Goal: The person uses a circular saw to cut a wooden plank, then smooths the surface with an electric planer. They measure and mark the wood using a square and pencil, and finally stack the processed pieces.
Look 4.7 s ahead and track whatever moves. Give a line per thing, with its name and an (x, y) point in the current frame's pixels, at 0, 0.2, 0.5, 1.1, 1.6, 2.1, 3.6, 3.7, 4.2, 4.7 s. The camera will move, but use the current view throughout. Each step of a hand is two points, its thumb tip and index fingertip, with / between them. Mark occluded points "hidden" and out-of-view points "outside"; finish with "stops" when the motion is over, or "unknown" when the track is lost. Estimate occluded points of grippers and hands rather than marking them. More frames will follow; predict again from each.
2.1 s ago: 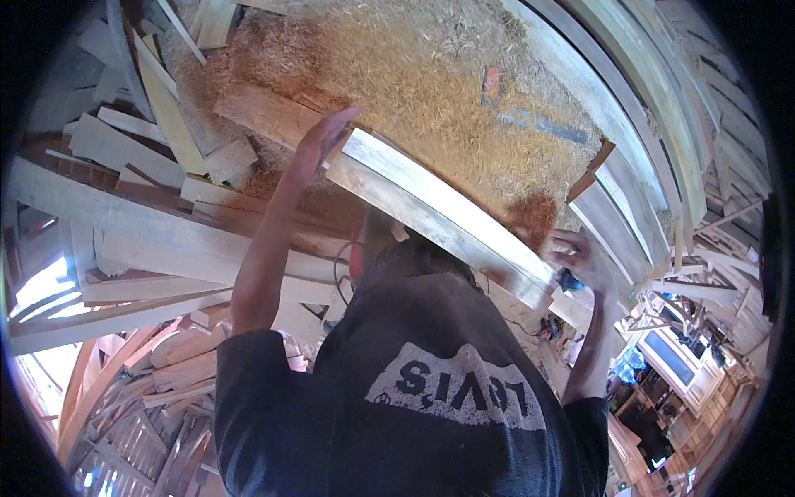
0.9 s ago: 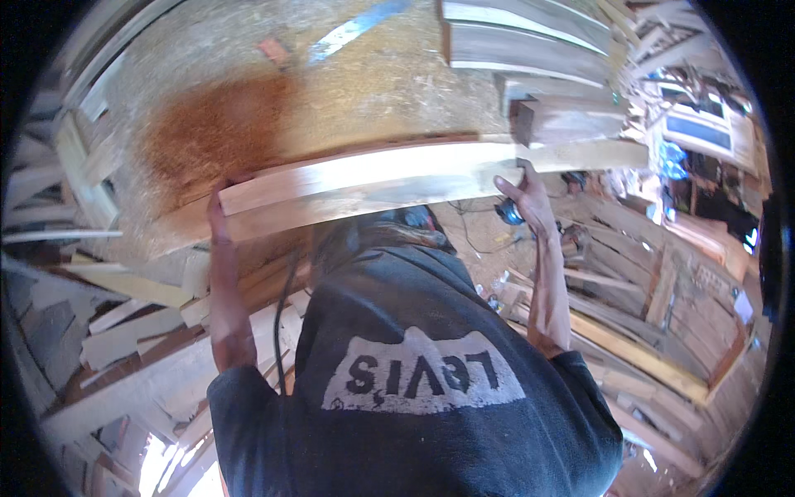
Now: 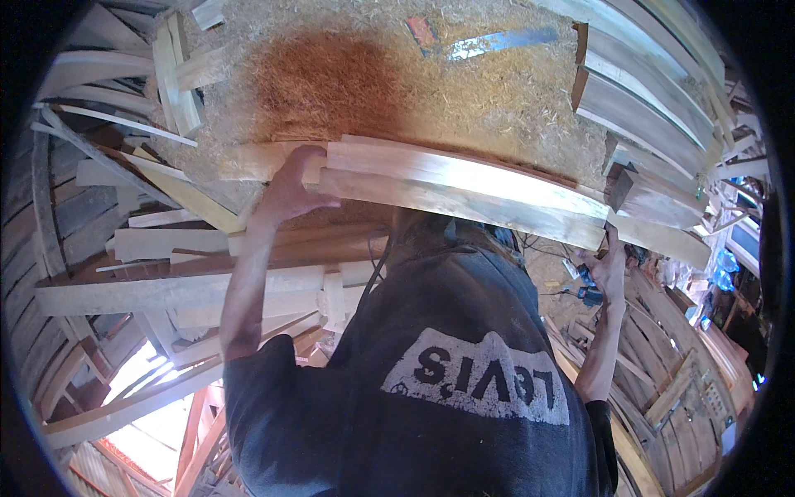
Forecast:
steel try square with red handle: (481, 45) (481, 45) (481, 45) (481, 45) (481, 45) (485, 40) (623, 163) (631, 169) (595, 170) (603, 263)
left hand: (334, 190)/(323, 153) (335, 201)/(329, 163) (328, 197)/(325, 163) (323, 197)/(320, 161) (347, 194)/(344, 139) (367, 202)/(403, 152) (630, 170)/(616, 163) (639, 181)/(625, 171) (607, 168)/(595, 168) (569, 240)/(585, 205)
right hand: (580, 248)/(602, 217) (585, 246)/(602, 219) (586, 249)/(599, 222) (580, 247)/(596, 220) (623, 232)/(631, 223) (503, 55)/(498, 42) (632, 487)/(630, 487) (623, 488)/(621, 487) (661, 389)/(663, 381) (609, 298)/(601, 306)

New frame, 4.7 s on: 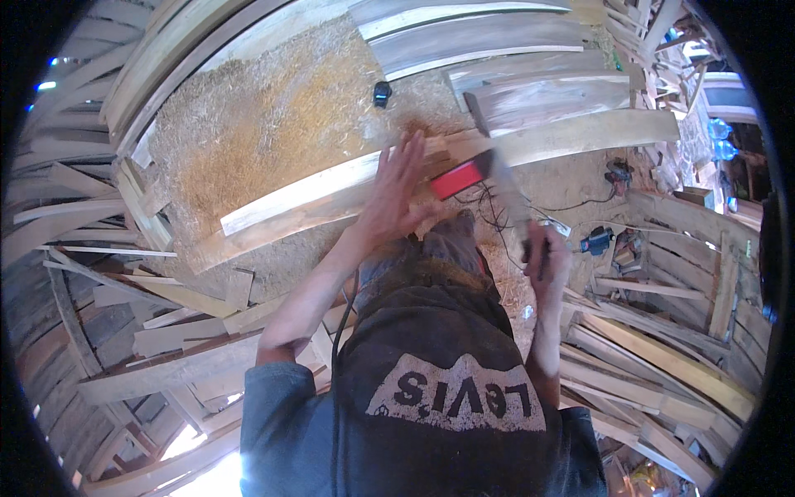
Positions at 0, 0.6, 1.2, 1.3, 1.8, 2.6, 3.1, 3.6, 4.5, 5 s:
steel try square with red handle: (509, 195) (620, 271) (576, 218) (502, 187) (403, 173) (402, 179) (403, 179) (405, 179) (428, 175) (427, 175)
black marking pen: (544, 257) (576, 328) (509, 279) (498, 271) (443, 235) (461, 192) (451, 209) (467, 232) (475, 195) (474, 203)
left hand: (431, 193)/(424, 151) (227, 222)/(197, 221) (489, 253)/(495, 247) (426, 205)/(425, 190) (376, 157)/(360, 132) (375, 156)/(360, 133) (375, 156)/(360, 133) (378, 154)/(363, 132) (395, 151)/(380, 125) (395, 151)/(382, 125)
right hand: (533, 227)/(531, 242) (615, 302)/(593, 314) (573, 251)/(565, 253) (512, 227)/(508, 225) (431, 218)/(431, 216) (441, 172)/(443, 158) (426, 190)/(428, 188) (450, 219)/(448, 215) (456, 181)/(459, 167) (451, 187)/(454, 184)

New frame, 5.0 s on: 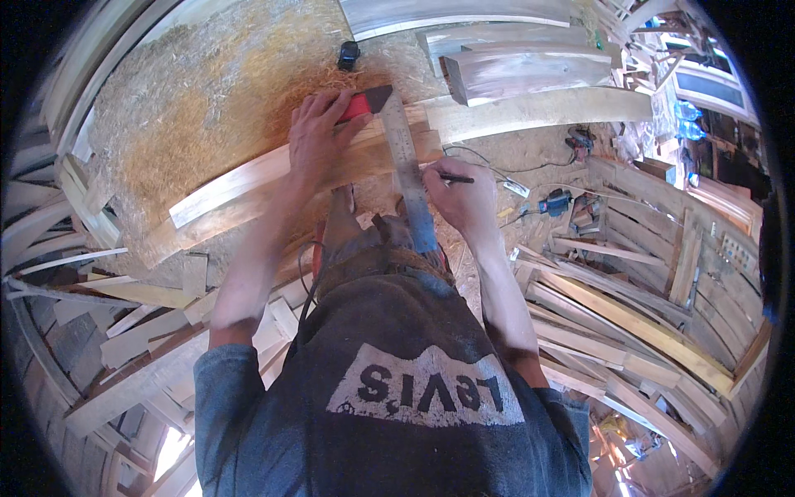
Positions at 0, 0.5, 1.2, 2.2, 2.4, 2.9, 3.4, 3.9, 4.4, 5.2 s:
steel try square with red handle: (402, 148) (403, 148) (372, 157) (371, 156) (372, 155) (373, 156) (159, 286) (203, 195) (224, 212) (227, 212)
black marking pen: (452, 178) (463, 209) (485, 209) (403, 145) (413, 176) (432, 215) (452, 239) (302, 173) (239, 129) (244, 138)
left hand: (363, 119)/(349, 91) (363, 119)/(348, 92) (330, 128)/(319, 102) (330, 128)/(318, 101) (332, 129)/(320, 102) (331, 127)/(320, 101) (134, 335)/(120, 318) (321, 255)/(284, 232) (244, 152)/(209, 147) (244, 152)/(209, 151)
right hand: (428, 160)/(430, 157) (447, 200)/(444, 194) (462, 195)/(460, 186) (384, 139)/(385, 132) (393, 168)/(398, 167) (410, 205)/(409, 198) (396, 228)/(388, 209) (251, 188)/(248, 187) (242, 146)/(238, 149) (241, 161)/(235, 155)

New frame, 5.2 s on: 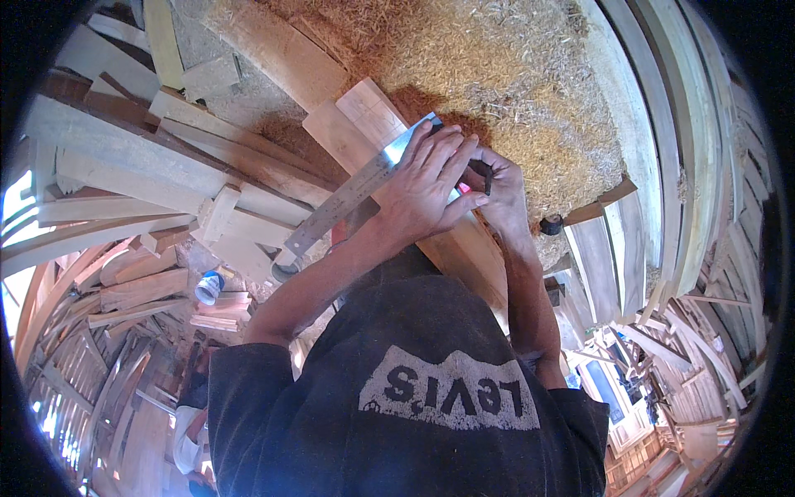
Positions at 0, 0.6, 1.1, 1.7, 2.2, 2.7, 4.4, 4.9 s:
steel try square with red handle: (383, 166) (379, 168) (370, 180) (366, 186) (385, 170) (381, 161) (364, 172) (381, 161)
black marking pen: (484, 174) (482, 170) (428, 121) (377, 128) (504, 173) (494, 173) (366, 126) (509, 163)
left hand: (483, 199)/(472, 139) (482, 200)/(472, 139) (483, 201)/(474, 168) (491, 199)/(479, 161) (489, 198)/(482, 158) (486, 197)/(475, 154) (482, 181)/(469, 149) (486, 183)/(474, 153)
right hand: (456, 174)/(455, 153) (462, 173)/(454, 152) (408, 124)/(398, 119) (372, 145)/(383, 140) (485, 182)/(477, 160) (469, 173)/(465, 157) (366, 138)/(372, 128) (493, 162)/(480, 144)

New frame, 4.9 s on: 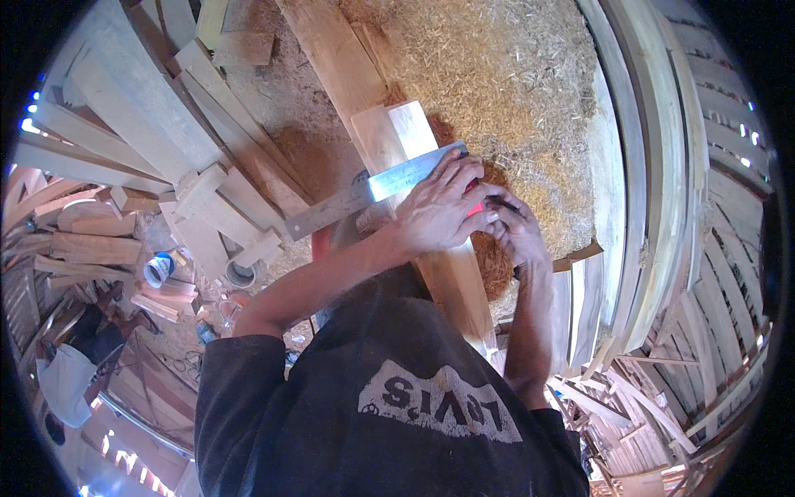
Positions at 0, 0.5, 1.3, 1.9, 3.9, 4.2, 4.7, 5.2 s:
steel try square with red handle: (397, 179) (378, 171) (379, 165) (363, 173) (417, 238) (443, 365) (491, 400) (544, 173)
black marking pen: (507, 207) (482, 192) (481, 187) (395, 123) hidden hidden hidden hidden
wooden plank with grey-brown patches: (432, 266) (432, 266) (432, 266) (432, 266) (432, 266) (432, 266) (432, 266) (415, 249)
left hand: (490, 218)/(485, 192) (481, 187)/(475, 165) (484, 191)/(477, 164) (479, 187)/(485, 158) (512, 272)/(474, 268) (494, 392)/(468, 388) (509, 460)/(498, 440) (400, 169)/(356, 139)
right hand: (494, 204)/(485, 186) (465, 185)/(463, 169) (463, 181)/(461, 165) (384, 135)/(383, 131) unknown

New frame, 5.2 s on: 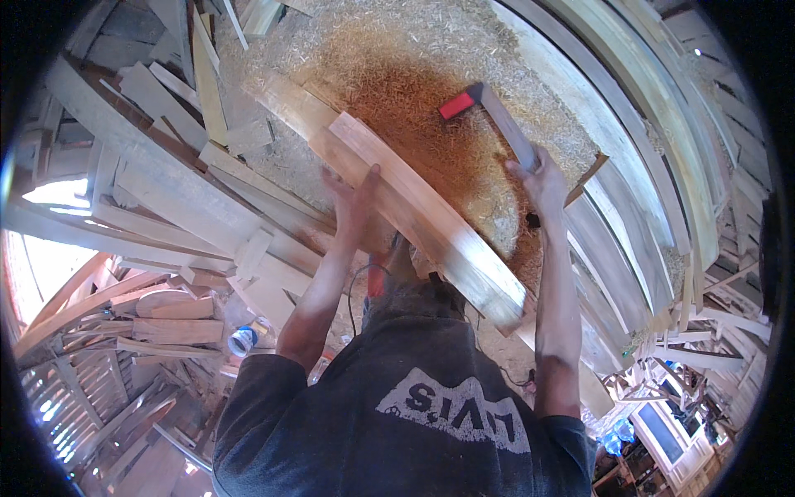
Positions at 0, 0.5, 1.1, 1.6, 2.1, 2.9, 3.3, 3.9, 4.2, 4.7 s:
steel try square with red handle: (499, 114) (486, 111) (486, 111) (486, 111) (486, 111) (486, 111) (486, 111) (486, 111) (486, 111) (519, 100)
pale planed wooden plank: (437, 211) (409, 194) (403, 178) (425, 164) (574, 177) (625, 218) stops
wooden plank with grey-brown patches: (416, 234) (389, 244) (390, 244) (396, 232) (393, 246) (397, 244) (404, 243) (411, 233) (413, 211) (413, 211)
left hand: (364, 169)/(328, 164) (355, 193)/(352, 184) (354, 194)/(351, 185) (357, 189)/(350, 187) (345, 183)/(339, 180) (350, 175)/(324, 180) (355, 170)/(335, 159) (374, 214)/(347, 208) (390, 117)/(369, 99) (503, 97)/(497, 77)
right hand: (508, 167)/(528, 149) (442, 228)/(458, 213) (441, 239)/(459, 205) (459, 224)/(472, 186) (593, 259)/(609, 231) unknown

